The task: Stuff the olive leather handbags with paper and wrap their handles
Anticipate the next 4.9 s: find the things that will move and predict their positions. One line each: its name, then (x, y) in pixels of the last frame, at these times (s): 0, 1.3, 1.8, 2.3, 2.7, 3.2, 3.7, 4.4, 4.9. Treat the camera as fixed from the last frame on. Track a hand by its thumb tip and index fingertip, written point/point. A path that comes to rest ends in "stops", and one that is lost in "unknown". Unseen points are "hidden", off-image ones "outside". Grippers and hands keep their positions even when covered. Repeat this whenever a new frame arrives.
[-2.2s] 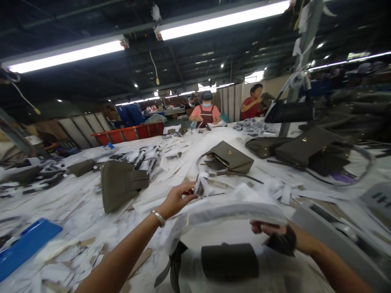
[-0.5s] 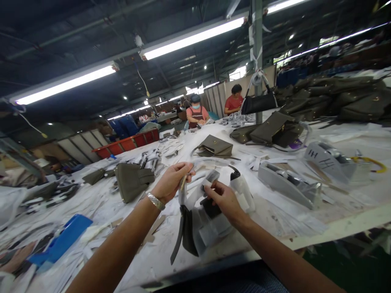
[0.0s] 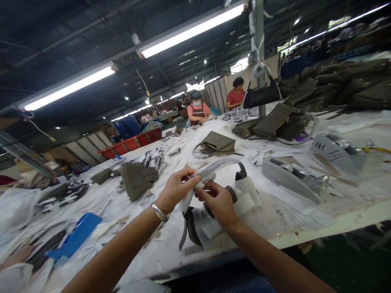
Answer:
olive handbag with white-wrapped handle: (217, 208) hidden (223, 188) (215, 191) (211, 195) (210, 199) (212, 195) stops
brown and white cardboard strip: hidden (328, 160) (323, 170) (319, 155) (224, 181) (206, 183) (201, 176) (201, 182) (202, 182)
right hand: (197, 187)/(197, 186) (337, 170)/(329, 166) (329, 174)/(333, 174) (321, 161)/(323, 163) (234, 183)/(233, 187) (207, 182)/(206, 185) (204, 177)/(204, 185) (206, 184)/(200, 180) (204, 179)/(203, 182)

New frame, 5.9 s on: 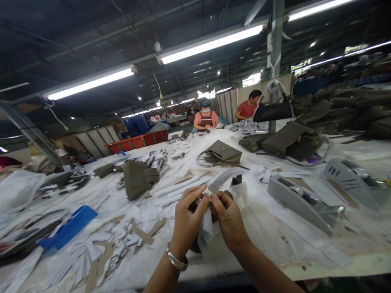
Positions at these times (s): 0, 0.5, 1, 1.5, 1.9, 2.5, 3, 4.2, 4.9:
olive handbag with white-wrapped handle: (216, 212) (216, 212) (217, 210) (214, 213) (217, 207) (217, 206) (215, 206) (208, 211) (208, 213)
brown and white cardboard strip: (207, 193) (207, 193) (207, 193) (204, 193) (201, 192) (194, 187) (197, 190) (200, 195) (205, 200)
left hand: (206, 196)/(207, 187) (206, 198)/(206, 191) (206, 206)/(209, 191) (206, 198)/(202, 187) (204, 195)/(195, 186) (195, 186)/(189, 181) (199, 191)/(193, 185) (200, 199)/(195, 191) (206, 209)/(200, 198)
right hand: (211, 195)/(209, 201) (209, 196)/(210, 202) (209, 196)/(210, 199) (208, 196)/(203, 195) (286, 189)/(285, 186) (341, 197)/(338, 204) (318, 221)/(316, 212) (228, 201)/(227, 180) (209, 201)/(222, 179)

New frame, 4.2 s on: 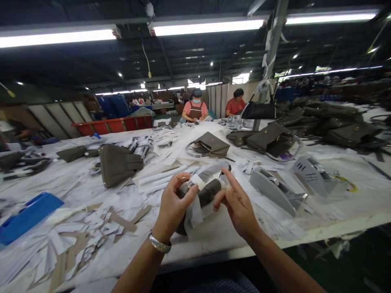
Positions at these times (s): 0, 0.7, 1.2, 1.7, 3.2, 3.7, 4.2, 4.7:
olive handbag with white-wrapped handle: (205, 198) (204, 200) (207, 200) (208, 199) hidden (195, 200) (196, 203) (204, 200)
brown and white cardboard strip: (197, 182) (201, 187) (202, 188) (204, 190) hidden hidden hidden hidden
brown and white cardboard strip: hidden hidden hidden hidden (138, 214) (143, 212) (146, 173) hidden
left hand: (197, 186)/(191, 178) (201, 196)/(197, 185) (200, 193)/(194, 183) (202, 194)/(195, 182) (137, 211)/(140, 210) (151, 218)/(149, 219) (152, 173)/(151, 178) (196, 187)/(192, 188)
right hand: (226, 188)/(224, 169) (206, 188)/(218, 168) (215, 194)/(222, 171) (211, 193)/(222, 171) unknown

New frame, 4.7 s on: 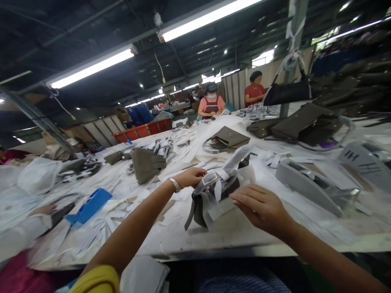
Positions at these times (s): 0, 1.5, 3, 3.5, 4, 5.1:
brown and white cardboard strip: hidden (212, 184) (219, 204) (215, 203) (211, 197) hidden
left hand: (211, 181)/(208, 183) (209, 171)/(206, 173) (211, 185)/(211, 183) (214, 177)/(212, 179) (202, 174)/(200, 175) (200, 188)/(195, 168)
right hand: (235, 201)/(227, 197) (208, 187)/(203, 183) (226, 199)/(224, 194) (220, 208)/(220, 207) (216, 204)/(213, 203) (202, 189)/(195, 168)

